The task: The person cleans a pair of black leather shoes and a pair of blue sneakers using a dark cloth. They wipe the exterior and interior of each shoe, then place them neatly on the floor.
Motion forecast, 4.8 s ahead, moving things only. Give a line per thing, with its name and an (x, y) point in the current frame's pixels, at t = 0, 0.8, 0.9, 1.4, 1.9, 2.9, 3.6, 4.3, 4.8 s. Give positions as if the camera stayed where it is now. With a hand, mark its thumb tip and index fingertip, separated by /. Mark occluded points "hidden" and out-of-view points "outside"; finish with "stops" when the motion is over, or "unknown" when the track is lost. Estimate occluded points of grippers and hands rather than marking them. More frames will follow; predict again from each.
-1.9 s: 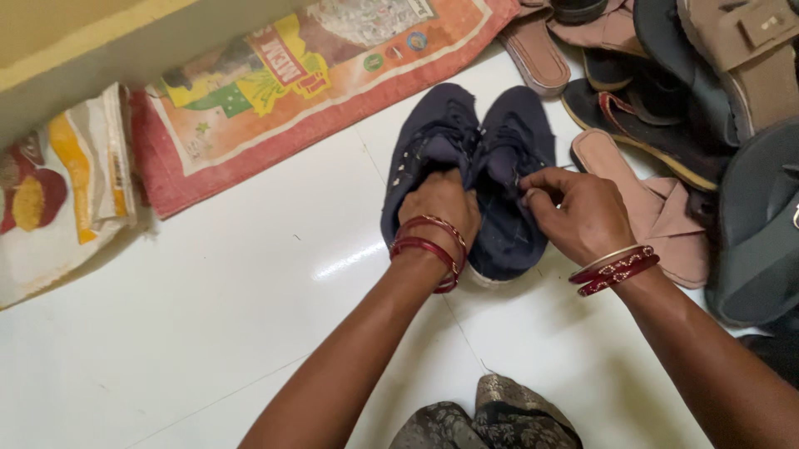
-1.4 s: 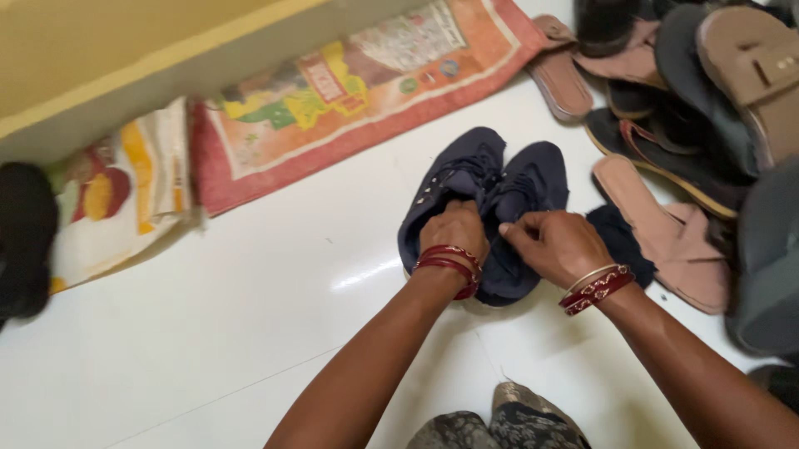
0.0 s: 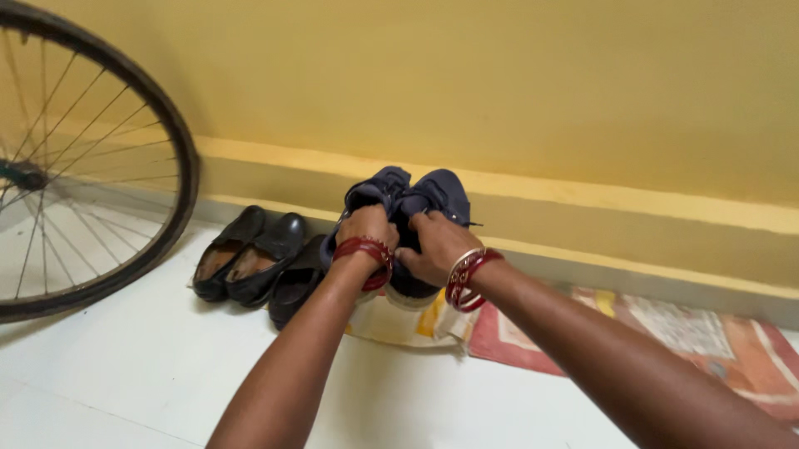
navy blue sneaker (left of pair): (368, 218) (292, 243) (294, 248) (300, 249) (300, 246) (306, 245) (293, 242) (294, 267) (294, 267)
navy blue sneaker (right of pair): (431, 224) (333, 244) (335, 246) (342, 251) (343, 250) (344, 245) (337, 242) (339, 266) (339, 266)
left hand: (392, 225)/(380, 222) (323, 249)/(318, 248) (325, 250)/(319, 249) (329, 248)/(325, 250) (309, 280)/(297, 267) (315, 285)/(296, 251) (322, 276)/(318, 253) (381, 264)/(385, 259) (545, 252)/(544, 250)
right hand: (399, 255)/(416, 225) (336, 280)/(337, 266) (338, 279)/(338, 267) (340, 275)/(345, 265) (339, 275)/(347, 266) (331, 284)/(335, 253) (332, 263)/(353, 237) (390, 242)/(412, 238) (569, 233)/(593, 249)

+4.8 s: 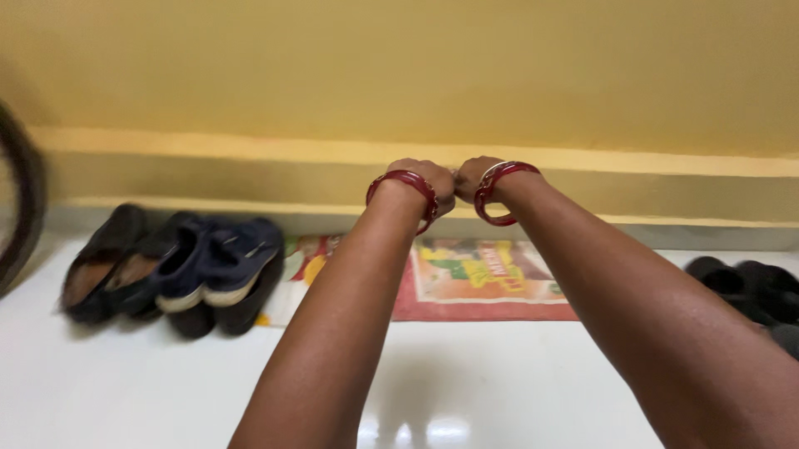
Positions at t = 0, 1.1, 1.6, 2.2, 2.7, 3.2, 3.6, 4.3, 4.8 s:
black leather strap shoe (left of pair): (714, 277) (714, 277) (714, 277) (714, 277) (714, 277) (714, 277) (714, 277) (714, 277) (696, 258)
black leather strap shoe (right of pair): (770, 284) (770, 284) (770, 284) (770, 284) (770, 284) (770, 284) (770, 284) (770, 284) (760, 251)
left hand: (433, 199)/(433, 199) (685, 341)/(686, 334) (702, 364)/(712, 353) (725, 370)/(738, 364) (797, 397)/outside outside outside (751, 307)/(764, 291) (694, 288)/(684, 264)
right hand: (452, 183)/(473, 195) (698, 336)/(707, 347) (715, 357)/(725, 369) outside outside outside outside outside (732, 272)/(762, 245)

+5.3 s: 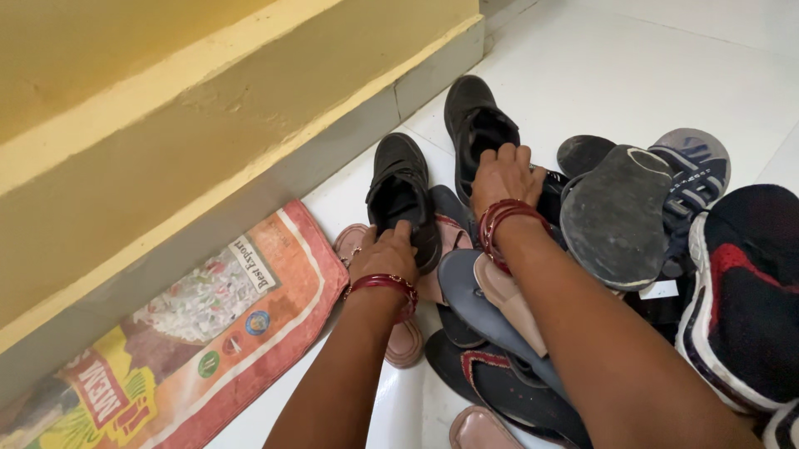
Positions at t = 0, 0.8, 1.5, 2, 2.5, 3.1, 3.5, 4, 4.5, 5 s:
black leather strap shoe (left of pair): (402, 200) (385, 290) outside outside outside outside outside outside stops
black leather strap shoe (right of pair): (481, 137) (413, 162) (314, 366) outside outside (374, 427) outside outside outside outside
left hand: (414, 250)/(403, 236) (378, 343)/(387, 318) outside outside outside outside outside outside outside outside
right hand: (477, 186)/(488, 165) (432, 198)/(451, 184) (283, 406)/(298, 374) outside outside outside/(430, 446) outside outside outside outside

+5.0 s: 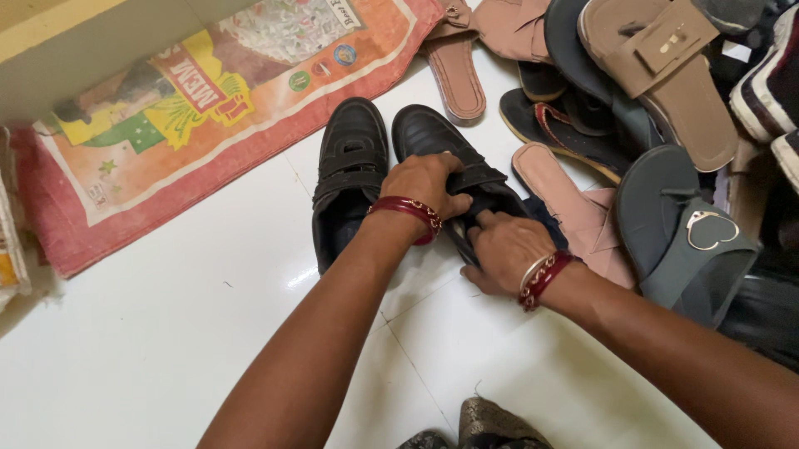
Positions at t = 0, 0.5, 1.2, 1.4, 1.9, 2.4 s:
black leather strap shoe (left of pair): (348, 183) (348, 183) (348, 183) (348, 183) (326, 198) (314, 239)
black leather strap shoe (right of pair): (456, 181) (465, 195) (471, 193) (467, 218) stops
dark cloth: (544, 222) (544, 222) (531, 231) (560, 214) (430, 123) (371, 193)
left hand: (465, 204)/(457, 169) (457, 201)/(446, 172) (475, 196)/(460, 160) (453, 223)/(431, 165) (352, 266)/(331, 262) (290, 297)/(283, 296)
right hand: (462, 272)/(485, 247) (538, 203)/(535, 181) (528, 256)/(519, 220) (550, 196)/(544, 177) (470, 77)/(445, 74) (393, 136)/(386, 138)

